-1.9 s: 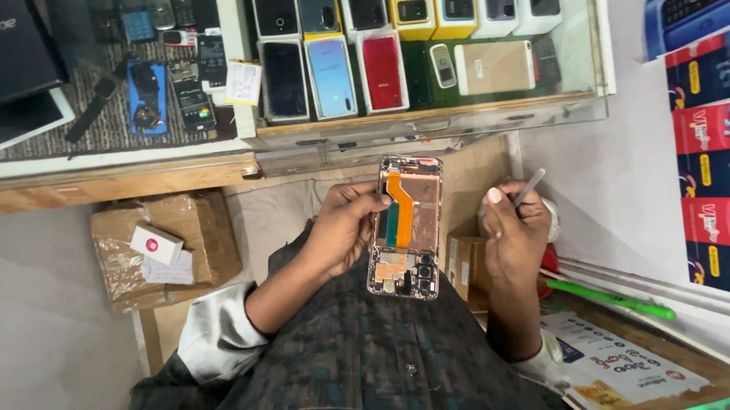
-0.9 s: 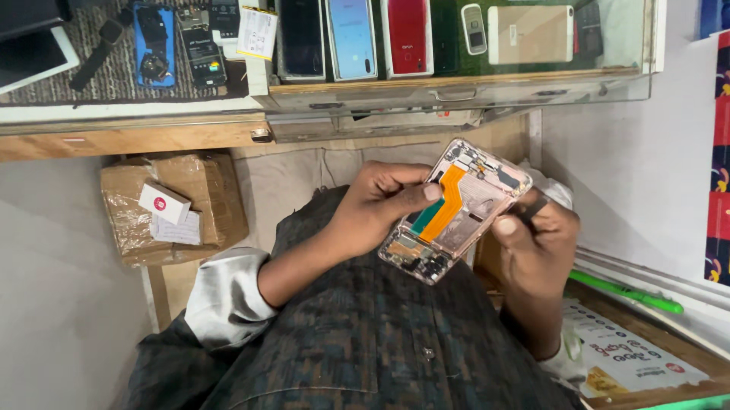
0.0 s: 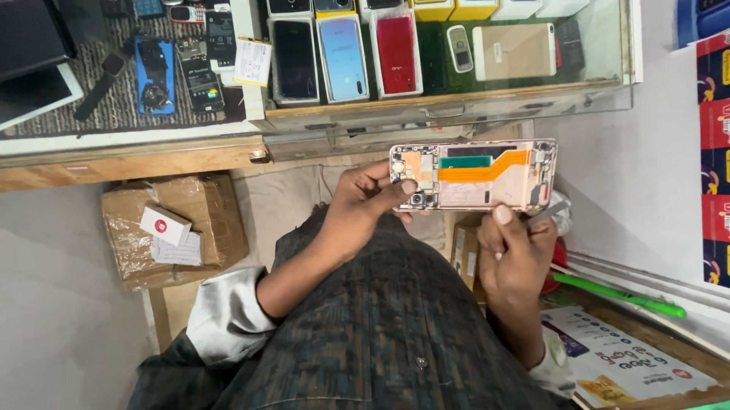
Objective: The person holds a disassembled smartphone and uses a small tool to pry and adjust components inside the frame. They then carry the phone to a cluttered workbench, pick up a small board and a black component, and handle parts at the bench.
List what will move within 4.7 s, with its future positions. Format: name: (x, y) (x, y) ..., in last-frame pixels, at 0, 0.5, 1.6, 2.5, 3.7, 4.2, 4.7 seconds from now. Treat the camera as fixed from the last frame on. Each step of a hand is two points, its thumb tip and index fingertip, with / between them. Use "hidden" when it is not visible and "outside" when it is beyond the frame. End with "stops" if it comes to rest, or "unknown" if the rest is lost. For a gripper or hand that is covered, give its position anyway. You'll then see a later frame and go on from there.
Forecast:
disassembled smartphone: (472, 177) (429, 202) (430, 236) (430, 244) (426, 248) (426, 250) (418, 242)
metal tweezers: (541, 216) (516, 221) (456, 232) (451, 257) (451, 263) (443, 281) (436, 295)
orange flex cable: (484, 171) (436, 211) (426, 255) (426, 264) (425, 264) (424, 266) (418, 263)
left hand: (411, 187)/(425, 173) (380, 154)/(397, 176) (424, 231)/(429, 224) (419, 247)/(428, 233) (410, 240)/(424, 225) (413, 241)/(426, 226) (406, 231)/(419, 216)
right hand: (508, 210)/(513, 198) (481, 220)/(478, 194) (443, 226)/(449, 214) (439, 236)/(447, 225) (435, 236)/(441, 231) (440, 237)/(440, 238) (421, 248)/(433, 243)

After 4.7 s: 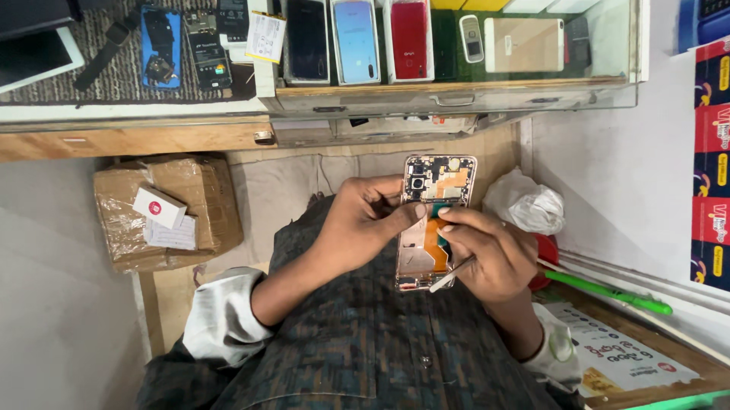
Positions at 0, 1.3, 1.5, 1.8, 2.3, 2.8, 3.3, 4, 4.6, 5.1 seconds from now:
disassembled smartphone: (435, 222) (421, 213) (425, 213) (423, 211) (427, 212) (425, 200) (434, 192) (437, 183) (440, 178) (432, 169)
metal tweezers: (453, 273) (447, 276) (447, 262) (442, 284) (459, 295) (478, 315) (466, 268) (461, 258) hidden hidden
orange flex cable: (433, 243) (436, 241) (446, 248) (432, 250) (438, 253) (460, 228) (471, 212) (476, 207) (471, 214) (452, 229)
left hand: (423, 211)/(437, 196) (411, 199)/(420, 190) (413, 200)/(426, 187) (412, 196)/(426, 182) (417, 195)/(426, 185) (417, 181)/(425, 174) (425, 176)/(434, 170) (429, 166)/(438, 162) (433, 161)/(442, 157) (425, 151)/(434, 148)
right hand: (440, 226)/(452, 221) (431, 242)/(434, 223) (440, 246)/(428, 228) (459, 253)/(439, 243) (462, 262)/(453, 250) (459, 272)/(468, 259) (484, 253)/(462, 231) (475, 244)/(465, 224) (460, 217)/(462, 195) (458, 207)/(459, 200)

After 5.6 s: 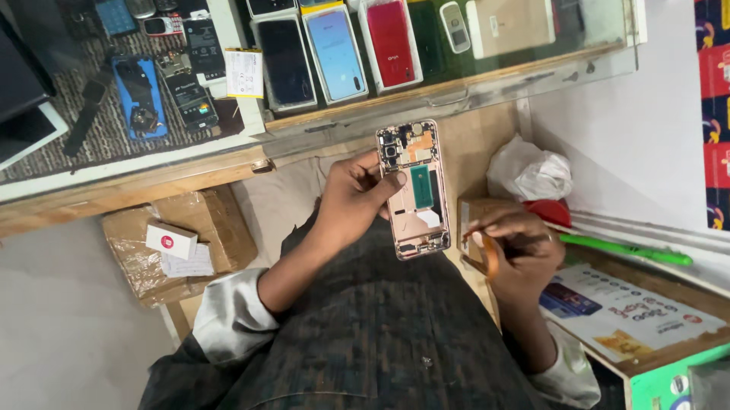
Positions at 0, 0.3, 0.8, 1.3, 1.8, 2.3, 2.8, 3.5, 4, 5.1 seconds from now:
disassembled smartphone: (413, 190) (417, 199) (470, 287) outside outside outside outside outside outside outside
metal tweezers: hidden (499, 324) outside hidden hidden hidden hidden hidden hidden hidden
orange flex cable: (489, 253) (465, 275) (518, 363) outside outside outside outside outside outside outside
left hand: (403, 174)/(413, 167) (408, 184)/(418, 178) (466, 272)/(477, 261) outside outside outside outside outside outside outside
right hand: (480, 232)/(493, 229) (491, 257)/(498, 266) (541, 362)/(555, 362) outside outside outside outside outside outside outside

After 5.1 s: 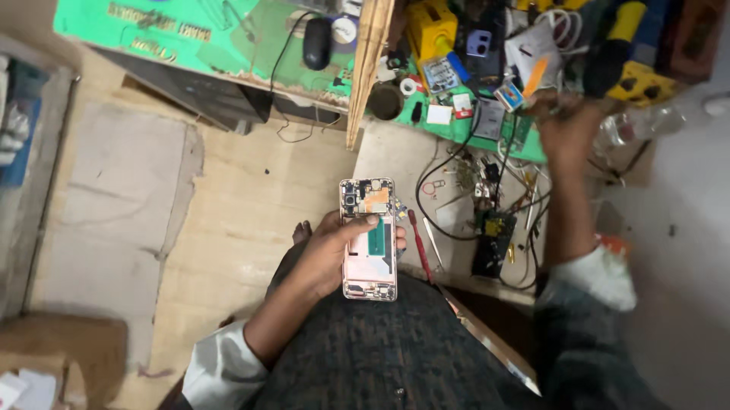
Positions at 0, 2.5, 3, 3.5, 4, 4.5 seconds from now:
disassembled smartphone: (368, 239) (378, 264) (400, 276) (413, 279) (428, 280) (434, 287)
left hand: (372, 220)/(389, 216) (382, 256)/(400, 251) (402, 268)/(421, 260) (419, 273)/(435, 269) (434, 274)/(450, 264) (440, 278)/(451, 271)

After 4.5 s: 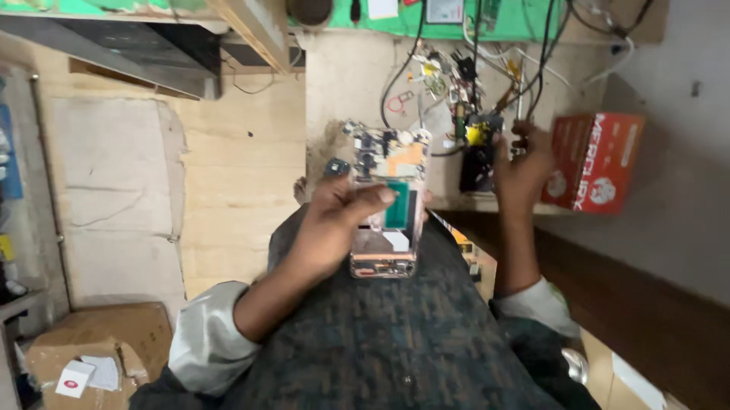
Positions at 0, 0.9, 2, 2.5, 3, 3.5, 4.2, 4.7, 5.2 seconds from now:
disassembled smartphone: (388, 208) (363, 194) (349, 180) (323, 177) (379, 199) (389, 218) (395, 223) (389, 214) (361, 209)
black motherboard cover with flap: (480, 141) (483, 138) (496, 146) (481, 145) (484, 163) (460, 173) (406, 193) (391, 181) (342, 177)
left hand: (391, 196)/(407, 187) (366, 186)/(390, 179) (352, 168)/(371, 160) (318, 169)/(338, 153) (378, 182)/(400, 168) (386, 198)/(395, 180) (383, 227)/(396, 205) (371, 196)/(385, 203) (336, 191)/(353, 191)
right hand: (498, 126)/(516, 113) (458, 124)/(495, 111) (516, 105)/(511, 103) (492, 129)/(490, 113) (515, 151)/(520, 134) (493, 166)/(506, 134) (433, 182)/(444, 151) (408, 166)/(416, 129) (361, 155)/(354, 126)

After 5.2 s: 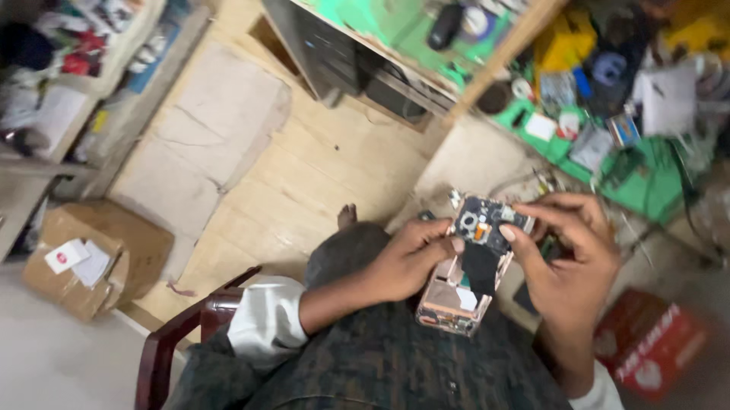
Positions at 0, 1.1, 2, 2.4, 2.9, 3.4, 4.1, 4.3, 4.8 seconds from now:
disassembled smartphone: (471, 268) (409, 222) (403, 240) (401, 240) (399, 241) (393, 242) (401, 251) (399, 254) (393, 256)
black motherboard cover with flap: (485, 237) (408, 193) (399, 210) (403, 206) (402, 209) (387, 214) (398, 219) (396, 222) (392, 223)
left hand: (462, 243)/(469, 250) (394, 201)/(402, 213) (384, 220)/(393, 229) (380, 217)/(395, 219) (377, 217)/(392, 221) (376, 224)/(394, 223) (382, 224)/(388, 241) (378, 227)/(387, 242) (382, 228)/(382, 247)
right hand: (505, 230)/(521, 208) (425, 176)/(424, 154) (412, 195)/(409, 167) (464, 272)/(477, 218) outside/(480, 354) (374, 255)/(373, 209) (399, 249)/(388, 211) (390, 247)/(386, 215) (382, 239)/(379, 219)

